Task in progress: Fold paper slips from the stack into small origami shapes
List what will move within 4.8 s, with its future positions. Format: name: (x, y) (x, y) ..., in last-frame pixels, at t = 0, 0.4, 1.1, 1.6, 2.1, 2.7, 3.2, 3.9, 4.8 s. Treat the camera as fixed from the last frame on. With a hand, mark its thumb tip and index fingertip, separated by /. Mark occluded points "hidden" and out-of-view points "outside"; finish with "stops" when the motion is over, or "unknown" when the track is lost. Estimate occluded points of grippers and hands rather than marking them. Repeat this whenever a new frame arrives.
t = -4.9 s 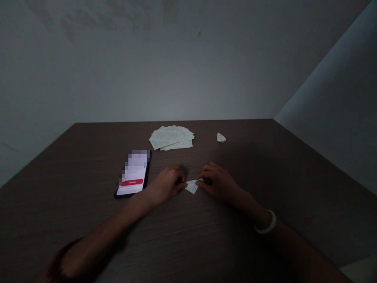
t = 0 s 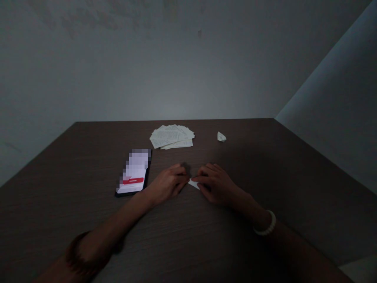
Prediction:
left hand: (189, 181)/(190, 185) (186, 182)/(188, 187) (185, 180)/(189, 182) (184, 183)/(187, 187) (184, 189)/(187, 186) (184, 189)/(187, 187) (184, 189)/(189, 187) (183, 187)/(187, 184) (183, 185)/(186, 182)

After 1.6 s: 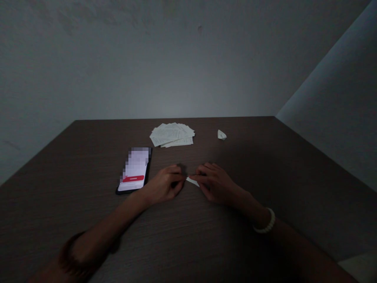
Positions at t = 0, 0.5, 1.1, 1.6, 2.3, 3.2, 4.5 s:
left hand: (184, 181)/(187, 185) (184, 186)/(187, 184) (184, 187)/(187, 185) (184, 187)/(189, 185) (183, 185)/(187, 182) (183, 183)/(186, 180) (192, 193)/(192, 179)
right hand: (201, 184)/(191, 180) (201, 184)/(188, 180) (200, 183)/(193, 181) (200, 183)/(191, 178) (200, 183)/(189, 180) (201, 181)/(198, 176) (198, 180)/(194, 176)

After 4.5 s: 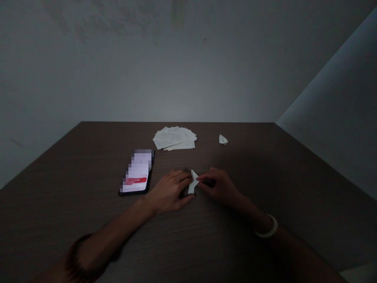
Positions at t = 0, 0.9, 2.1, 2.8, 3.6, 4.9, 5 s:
left hand: (194, 197)/(195, 182) (190, 187)/(190, 193) (188, 182)/(190, 186) (185, 182)/(189, 185) (179, 189)/(184, 191) stops
right hand: (200, 184)/(197, 180) (201, 188)/(197, 187) (202, 191)/(196, 190) (203, 193)/(189, 189) (202, 192)/(190, 188) (202, 192)/(188, 185) (202, 192)/(188, 185)

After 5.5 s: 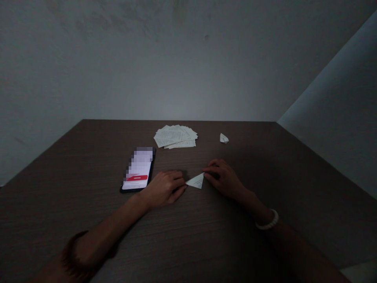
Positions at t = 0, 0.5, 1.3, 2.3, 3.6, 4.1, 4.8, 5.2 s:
left hand: (185, 187)/(183, 189) (187, 184)/(190, 183) (188, 185)/(193, 183) (190, 178)/(190, 177) (191, 185)/(196, 186) (189, 184)/(194, 185) (189, 185)/(195, 186) (187, 187)/(197, 186)
right hand: (206, 175)/(203, 171) (205, 179)/(204, 177) (205, 176)/(205, 177) (201, 183)/(201, 182) (199, 182)/(198, 183) (198, 185)/(197, 180) stops

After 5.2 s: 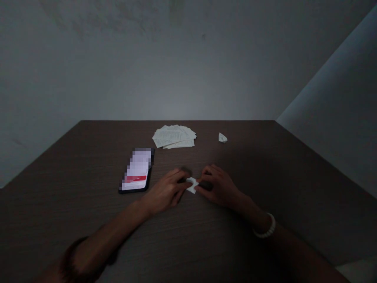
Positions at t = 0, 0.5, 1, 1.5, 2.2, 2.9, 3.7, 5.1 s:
left hand: (185, 189)/(195, 187) (185, 192)/(195, 191) (185, 193)/(191, 192) (184, 193)/(193, 187) (190, 195)/(193, 190) (193, 194)/(192, 192) (187, 189)/(185, 189) (190, 184)/(185, 184)

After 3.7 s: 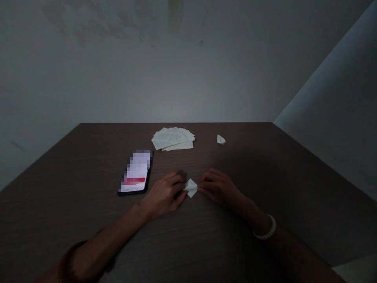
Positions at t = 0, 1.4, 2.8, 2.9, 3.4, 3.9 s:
left hand: (187, 192)/(185, 192) (190, 186)/(185, 186) (190, 184)/(190, 187) (191, 185)/(191, 189) stops
right hand: (200, 189)/(200, 190) (200, 185)/(201, 186) (201, 183)/(200, 179) (201, 183)/(199, 178) (197, 186)/(200, 189) (197, 184)/(200, 187)

